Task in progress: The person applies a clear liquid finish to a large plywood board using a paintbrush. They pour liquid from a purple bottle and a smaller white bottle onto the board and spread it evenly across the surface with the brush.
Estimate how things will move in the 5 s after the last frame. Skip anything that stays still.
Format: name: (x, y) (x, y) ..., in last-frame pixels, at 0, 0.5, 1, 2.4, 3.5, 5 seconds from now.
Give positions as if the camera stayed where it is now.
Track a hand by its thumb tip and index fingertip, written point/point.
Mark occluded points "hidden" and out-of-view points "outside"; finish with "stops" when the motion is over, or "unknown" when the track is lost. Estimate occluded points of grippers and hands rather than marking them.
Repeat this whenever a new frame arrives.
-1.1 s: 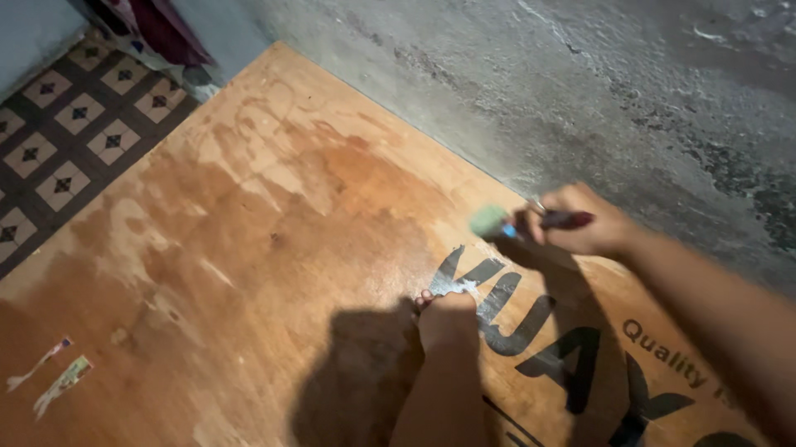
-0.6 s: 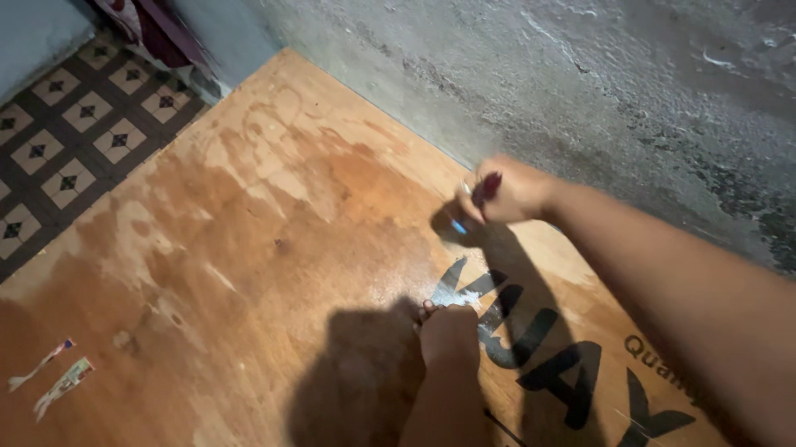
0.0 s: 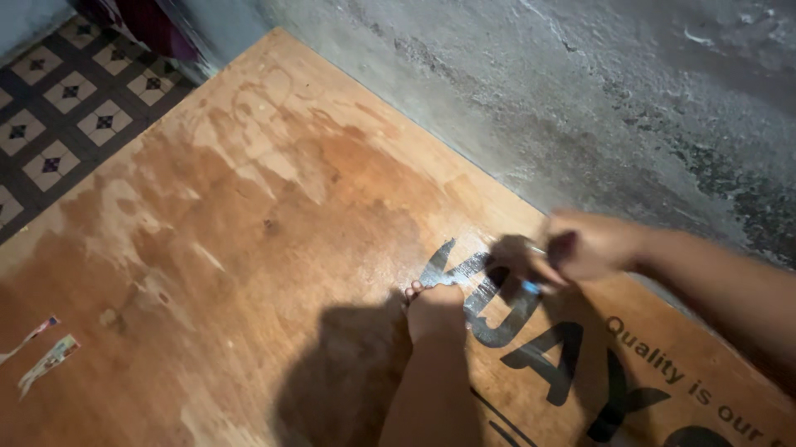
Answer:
paintbrush with maroon handle: (547, 267) (494, 245) (560, 240) (650, 293) (596, 261) outside
left hand: (451, 306)/(453, 306) (447, 306)/(453, 307) (452, 303)/(457, 303) (463, 324)/(456, 298) (463, 324)/(449, 295) (480, 325)/(471, 284)
right hand: (539, 278)/(557, 282) (502, 251)/(503, 257) (564, 243)/(563, 242) (632, 274)/(639, 279) (582, 262)/(582, 260) outside

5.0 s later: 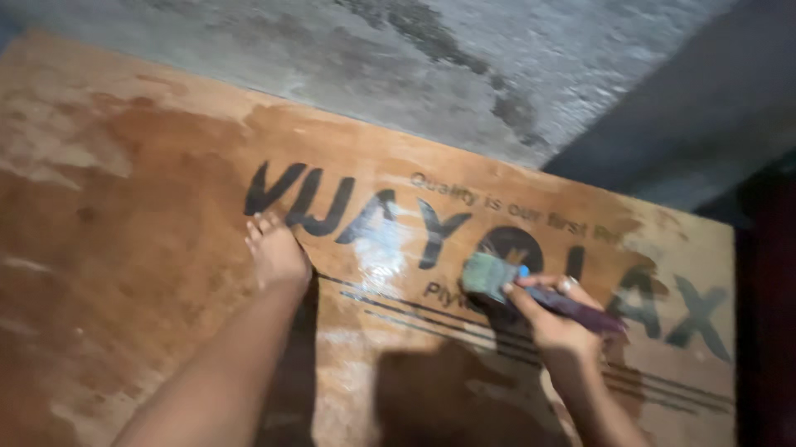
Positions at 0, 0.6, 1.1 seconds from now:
paintbrush with maroon handle: (537, 292) (520, 354) (551, 316)
left hand: (297, 247)/(273, 214) (434, 388)/(423, 353) (418, 367)/(408, 343)
right hand: (509, 288)/(519, 285) (512, 362)/(512, 346) (546, 317)/(541, 311)

